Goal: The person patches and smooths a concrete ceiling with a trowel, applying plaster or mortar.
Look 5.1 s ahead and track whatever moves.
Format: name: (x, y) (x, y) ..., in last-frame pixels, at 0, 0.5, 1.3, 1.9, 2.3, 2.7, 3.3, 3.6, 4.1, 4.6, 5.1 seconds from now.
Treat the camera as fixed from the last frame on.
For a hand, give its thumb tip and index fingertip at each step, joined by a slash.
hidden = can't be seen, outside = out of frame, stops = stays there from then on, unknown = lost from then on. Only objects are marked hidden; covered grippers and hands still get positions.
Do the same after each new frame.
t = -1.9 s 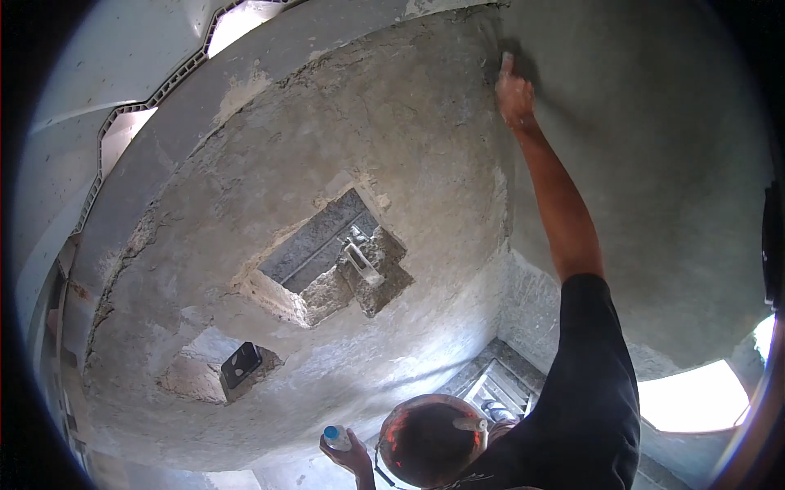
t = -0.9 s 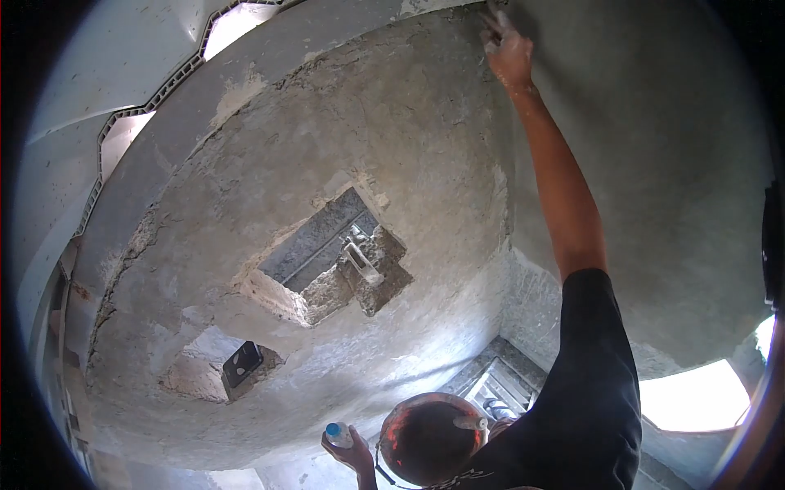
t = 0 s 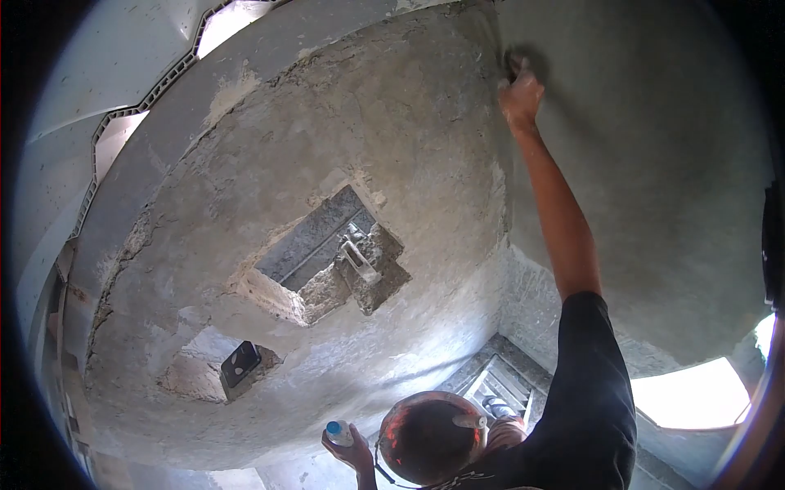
mortar-stained sponge pad: (513, 62) (508, 81) (497, 27) (498, 43) (492, 30) (500, 20) (481, 49) (508, 73) (506, 101) (498, 98) (485, 84)
right hand: (503, 73)/(517, 54) (500, 88)/(510, 74) (496, 32)/(497, 16) (499, 47)/(493, 32) (490, 39)/(491, 21) (498, 29)/(498, 14) (482, 60)/(479, 41) (503, 78)/(507, 61) (496, 113)/(506, 92) (489, 114)/(493, 94) (481, 94)/(477, 71)

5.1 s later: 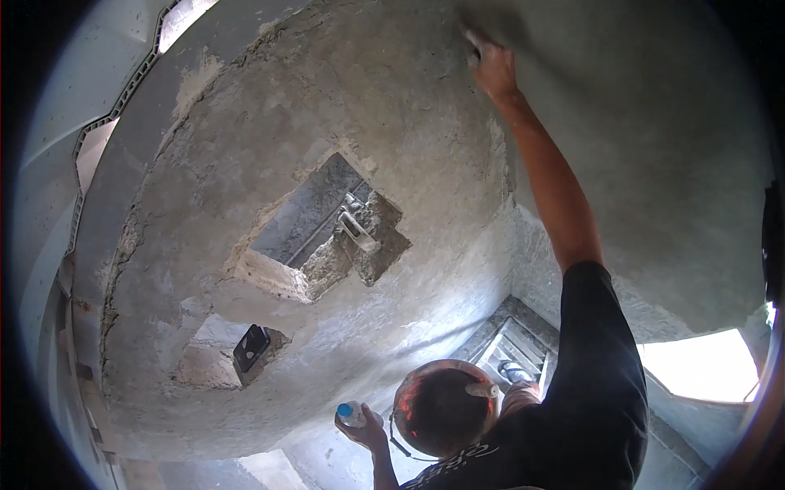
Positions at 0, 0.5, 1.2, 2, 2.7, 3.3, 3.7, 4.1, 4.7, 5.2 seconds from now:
mortar-stained sponge pad: (471, 38) (471, 27) (473, 73) (491, 45) (469, 39) (466, 68) (501, 52) (475, 102) (468, 333) hidden
plastic water bottle with blue cap: (351, 414) (352, 412) (354, 410) (351, 411) (353, 410) (354, 407) (354, 408) (355, 411) (355, 425) (373, 431)
left hand: (364, 408)/(339, 410) (366, 404)/(339, 408) (368, 403)/(342, 406) (365, 403)/(339, 407) (367, 403)/(340, 407) (369, 400)/(344, 403) (369, 400)/(341, 403) (370, 404)/(343, 407) (365, 416)/(343, 419) (385, 427)/(363, 426)
right hand: (468, 49)/(461, 25) (470, 47)/(468, 23) (471, 88)/(470, 64) (481, 57)/(484, 41) (472, 51)/(472, 28) (462, 81)/(462, 62) (499, 62)/(500, 50) (477, 118)/(478, 103) (486, 333)/(474, 327) (447, 408)/(446, 406)

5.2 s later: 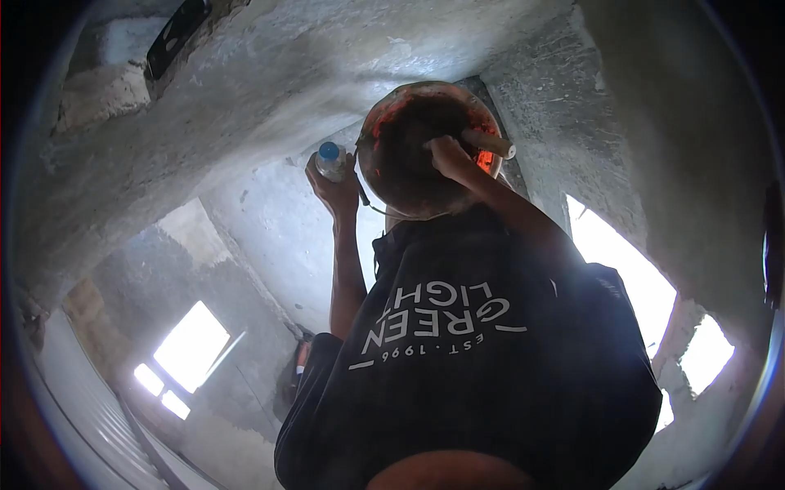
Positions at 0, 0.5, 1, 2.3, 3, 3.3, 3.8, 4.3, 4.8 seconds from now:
plastic water bottle with blue cap: (331, 160) (338, 158) (337, 158) (307, 132) (321, 112) (325, 109) stops
left hand: (350, 157)/(319, 152) (354, 154)/(322, 149) (354, 154)/(323, 150) (330, 119)/(292, 118) (342, 105)/(301, 104) (348, 104)/(307, 100) (360, 101)/(316, 96) (357, 102)/(313, 99) (353, 104)/(311, 100)
right hand: (427, 153)/(425, 149) (433, 163)/(433, 165) (434, 164)/(431, 162) (551, 47)/(531, 36) unknown

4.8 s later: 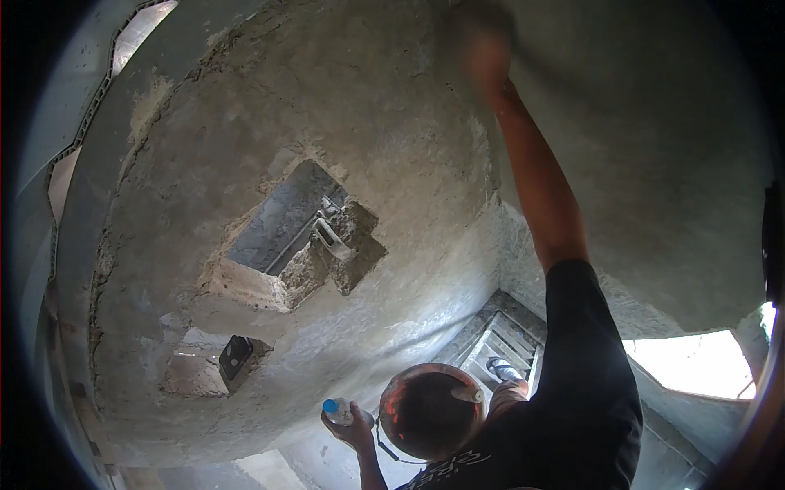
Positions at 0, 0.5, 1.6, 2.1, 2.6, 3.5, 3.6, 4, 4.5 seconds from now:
mortar-stained sponge pad: (469, 29) (472, 31) (499, 32) (500, 62) (494, 61) (477, 55) (478, 94) (465, 34) (458, 20)
right hand: (459, 38)/(461, 19) (467, 39)/(469, 19) (485, 39)/(490, 19) (489, 75)/(491, 59) (483, 71)/(487, 49) (464, 61)/(462, 37) (467, 98)/(463, 80) (456, 45)/(453, 24) (465, 41)/(474, 29)

